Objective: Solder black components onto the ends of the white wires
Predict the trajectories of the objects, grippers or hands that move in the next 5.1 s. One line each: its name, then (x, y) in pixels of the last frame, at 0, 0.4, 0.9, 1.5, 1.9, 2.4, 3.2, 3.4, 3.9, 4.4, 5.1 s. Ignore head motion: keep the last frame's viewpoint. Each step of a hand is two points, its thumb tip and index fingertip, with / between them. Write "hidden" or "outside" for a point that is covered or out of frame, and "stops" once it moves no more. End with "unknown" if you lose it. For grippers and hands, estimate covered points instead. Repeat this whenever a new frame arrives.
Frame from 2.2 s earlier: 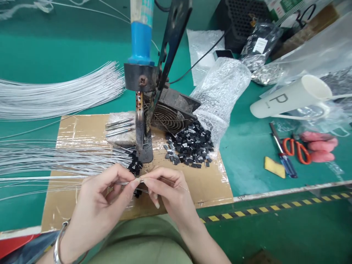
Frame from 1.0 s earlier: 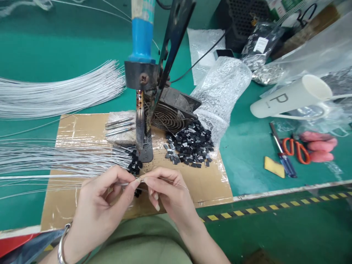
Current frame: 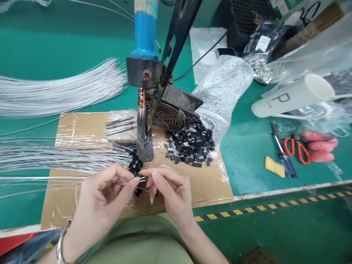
thin solder wire: (176, 190) (173, 185) (173, 184) (173, 186) (175, 183) (173, 186) (174, 181) (174, 181) (175, 184) (192, 181) (192, 194)
left hand: (135, 179)/(132, 189) (136, 178)/(133, 187) (133, 179)/(132, 185) (135, 177)/(135, 184) (136, 178)/(136, 188) (134, 176)/(134, 180) (134, 182)/(132, 185) (134, 182)/(132, 185) (136, 178)/(134, 183) (132, 176)/(132, 175) (132, 175)/(132, 176)
right hand: (153, 174)/(142, 174) (148, 176)/(140, 176) (145, 175)/(143, 178) (146, 176)/(142, 179) (155, 169)/(143, 173) (143, 176)/(142, 176) (146, 178)/(148, 182) (146, 178)/(147, 182) (148, 174)/(145, 178) (169, 162)/(164, 159) (172, 155)/(170, 155)

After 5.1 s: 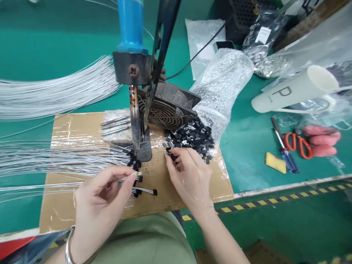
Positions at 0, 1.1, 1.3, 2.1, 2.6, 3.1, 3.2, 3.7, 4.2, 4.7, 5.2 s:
small bunch of white wires: (71, 183) (70, 184) (70, 183) (73, 180) (73, 179) (73, 178) (73, 177) (70, 176) (67, 168) stops
small black component: (171, 155) (172, 157) (170, 156) (141, 175) (141, 175) (140, 175) (141, 174) (142, 168) (139, 159) (139, 156) (139, 153)
thin solder wire: (191, 194) (192, 193) (193, 187) (176, 187) (176, 188) (175, 188) (175, 188) (175, 187) (174, 178) (177, 172) (176, 178)
left hand: (129, 176)/(130, 177) (130, 177)/(129, 178) (131, 177)/(129, 179) (136, 177)/(137, 182) (137, 177)/(137, 182) (137, 176)/(138, 184) (137, 176)/(138, 185) (135, 171)/(134, 176) (131, 160)/(131, 164) (132, 159)/(132, 161) (132, 158)/(131, 161)
right hand: (170, 154)/(168, 154) (172, 156)/(169, 157) (173, 157)/(167, 158) (143, 172)/(141, 172) (143, 171)/(141, 173) (144, 171)/(141, 173) (144, 171)/(140, 173) (164, 171)/(158, 154) (150, 165)/(157, 177) (155, 157)/(160, 167) (148, 161)/(155, 171)

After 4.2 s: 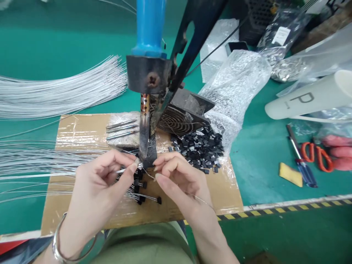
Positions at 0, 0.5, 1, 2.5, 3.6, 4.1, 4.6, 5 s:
thin solder wire: (183, 190) (187, 183) (185, 190) (184, 191) (185, 194) stops
right hand: (157, 173)/(164, 187) (162, 165)/(168, 176) (155, 169)/(163, 181) (154, 170)/(163, 182) (152, 171)/(161, 182) stops

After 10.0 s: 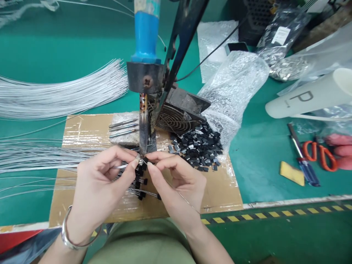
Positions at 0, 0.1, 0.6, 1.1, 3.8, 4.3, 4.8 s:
small bunch of white wires: (70, 166) (71, 166) (68, 168) (57, 163) hidden hidden hidden
small black component: (145, 160) (145, 160) (143, 167) hidden hidden hidden hidden
thin solder wire: (179, 193) (178, 193) (187, 189) (179, 187) (184, 212) (187, 180) (180, 196)
small bunch of white wires: hidden hidden hidden (45, 116) (67, 183) (77, 174) (77, 176)
left hand: (136, 164)/(137, 166) (137, 163)/(138, 165) (130, 167)/(135, 166) (83, 115)/(80, 112) unknown
right hand: (150, 166)/(151, 175) (150, 166)/(151, 174) (195, 155)/(192, 163) (189, 172)/(161, 186) (149, 195)/(156, 208) (193, 168)/(162, 176) (149, 181)/(143, 180)

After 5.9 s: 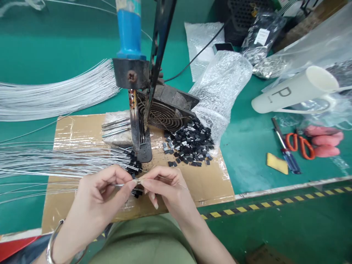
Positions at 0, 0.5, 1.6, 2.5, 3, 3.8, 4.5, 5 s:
small bunch of white wires: (69, 175) (68, 176) (70, 176) (69, 180) (69, 180) (70, 180) (71, 180) (71, 183)
left hand: (134, 182)/(131, 190) (134, 179)/(131, 189) (134, 181)/(132, 187) (135, 177)/(134, 183) (134, 178)/(134, 183) (133, 179)/(132, 183) (133, 178)/(131, 181) (134, 182)/(132, 184)
right hand: (140, 183)/(142, 185) (141, 180)/(140, 183) (143, 177)/(142, 182) (145, 175)/(143, 178) (144, 175)/(138, 176) (146, 174)/(140, 176) (143, 177)/(143, 180) (143, 178)/(146, 183)

